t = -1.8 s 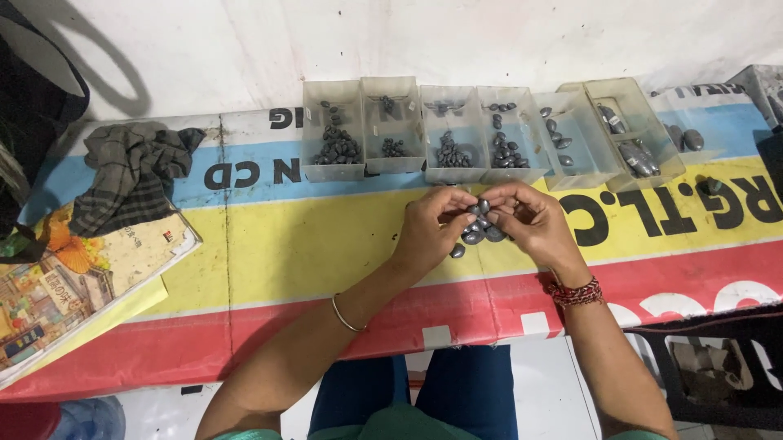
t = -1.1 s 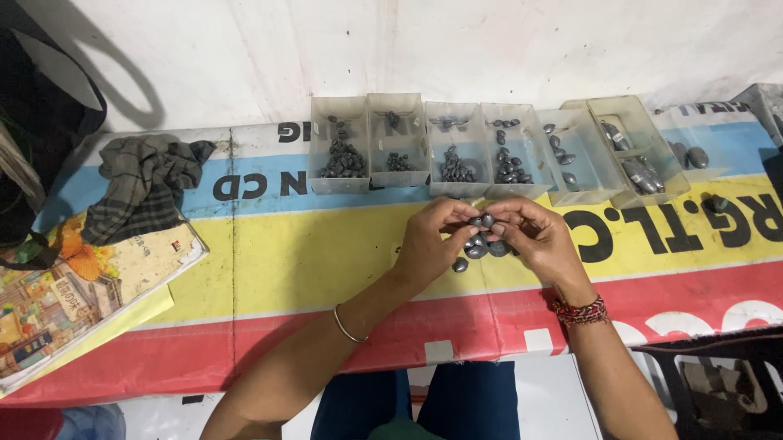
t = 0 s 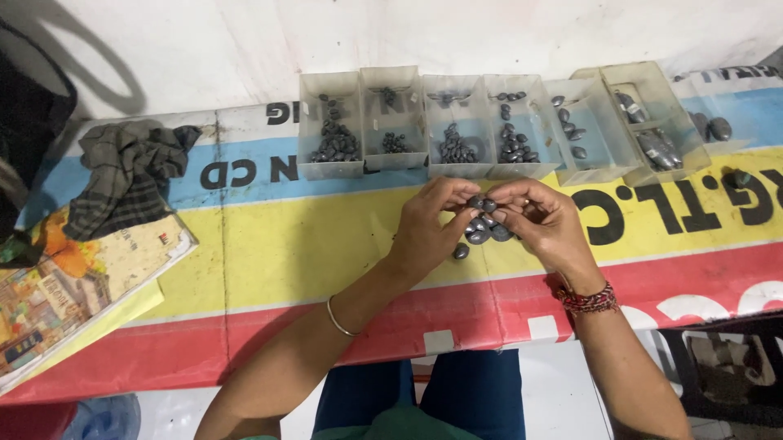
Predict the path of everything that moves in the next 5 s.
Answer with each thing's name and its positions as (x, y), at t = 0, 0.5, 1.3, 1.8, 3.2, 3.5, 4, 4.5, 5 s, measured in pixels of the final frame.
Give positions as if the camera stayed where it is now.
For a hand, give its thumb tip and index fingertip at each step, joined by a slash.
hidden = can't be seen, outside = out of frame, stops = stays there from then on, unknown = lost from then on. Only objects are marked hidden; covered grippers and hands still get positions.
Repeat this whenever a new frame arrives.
dark gray oval sinker: (476, 202) (473, 207) (417, 179) hidden (477, 210) (481, 212) (473, 211) (460, 204) (469, 214)
dark gray oval sinker: (488, 205) (486, 209) (588, 150) hidden hidden hidden hidden hidden hidden
dark gray oval sinker: hidden hidden hidden hidden (492, 208) (494, 209) (600, 153) hidden hidden
left hand: (476, 208)/(474, 187) (472, 214)/(470, 190) (431, 179)/(432, 168) (425, 214)/(417, 200) (475, 214)/(485, 199) (479, 219)/(485, 200) (473, 219)/(477, 199) (464, 212)/(464, 192) (470, 221)/(473, 204)
right hand: (493, 216)/(492, 192) (487, 220)/(479, 196) (582, 147)/(586, 139) (495, 199)/(485, 190) (497, 211)/(500, 192) (495, 213)/(494, 194) (604, 154)/(610, 144) (550, 180)/(549, 176) (501, 218)/(496, 203)

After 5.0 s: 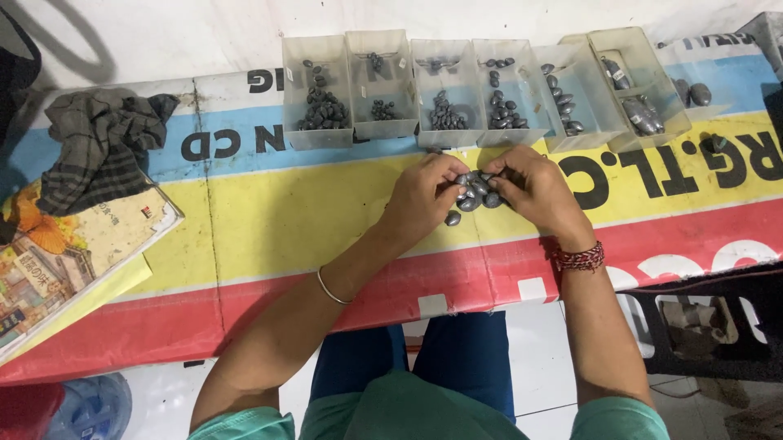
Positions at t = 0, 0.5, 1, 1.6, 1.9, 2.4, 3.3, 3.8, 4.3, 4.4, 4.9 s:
dark gray oval sinker: (461, 180) (465, 172) (472, 178) (472, 181) (467, 176) (449, 156) (429, 148) (450, 153) (457, 160) (461, 167) (460, 172)
dark gray oval sinker: (486, 177) (491, 170) (486, 177) (483, 178) (581, 117) hidden hidden hidden hidden hidden hidden
dark gray oval sinker: (442, 151) (442, 151) (442, 151) (442, 151) hidden hidden hidden (462, 152) (472, 159) (474, 168) (553, 108)
left hand: (462, 187)/(466, 170) (464, 177)/(468, 160) (471, 181)/(476, 164) (473, 190)/(475, 172) (469, 184)/(470, 166) (453, 162)/(452, 143) (433, 152)/(429, 132) (449, 160)/(453, 138) (459, 168)/(462, 142) (463, 173)/(467, 150) (460, 178)/(465, 163)
right hand: (492, 183)/(487, 169) (491, 177)/(486, 161) (488, 188)/(490, 163) (480, 193)/(484, 168) (580, 119)/(589, 106) (595, 118)/(591, 112) (434, 164)/(441, 155) (464, 165)/(461, 139) (470, 171)/(469, 145) (474, 178)/(467, 157) (549, 114)/(554, 99)

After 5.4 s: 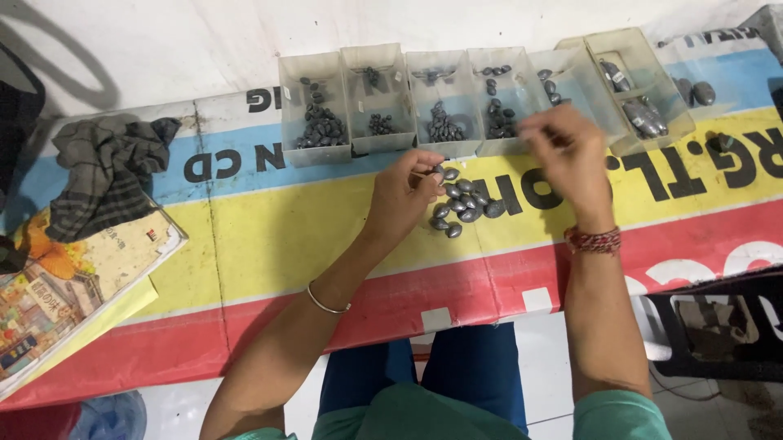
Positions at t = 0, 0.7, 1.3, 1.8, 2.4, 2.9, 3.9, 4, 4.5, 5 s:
dark gray oval sinker: hidden (453, 180) (456, 173) (460, 173) (463, 174) (593, 116) hidden hidden hidden hidden
right hand: (515, 131)/(516, 124) (457, 188)/(455, 170) (451, 190)/(452, 161) (459, 187)/(457, 160) (458, 188)/(459, 164) (585, 117)/(597, 105) (465, 191)/(464, 180) (469, 179)/(464, 168) (460, 187)/(461, 163) (462, 190)/(463, 165)

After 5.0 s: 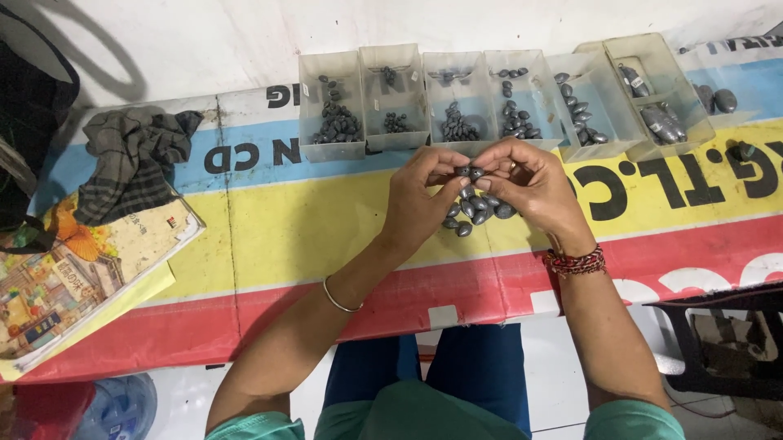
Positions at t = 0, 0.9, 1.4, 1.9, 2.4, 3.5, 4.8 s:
right hand: (475, 186)/(476, 162) (506, 155)/(507, 148) (466, 189)/(464, 169) (475, 180)/(477, 156) (475, 184)/(480, 159) (457, 217)/(451, 208) (488, 181)/(483, 159)

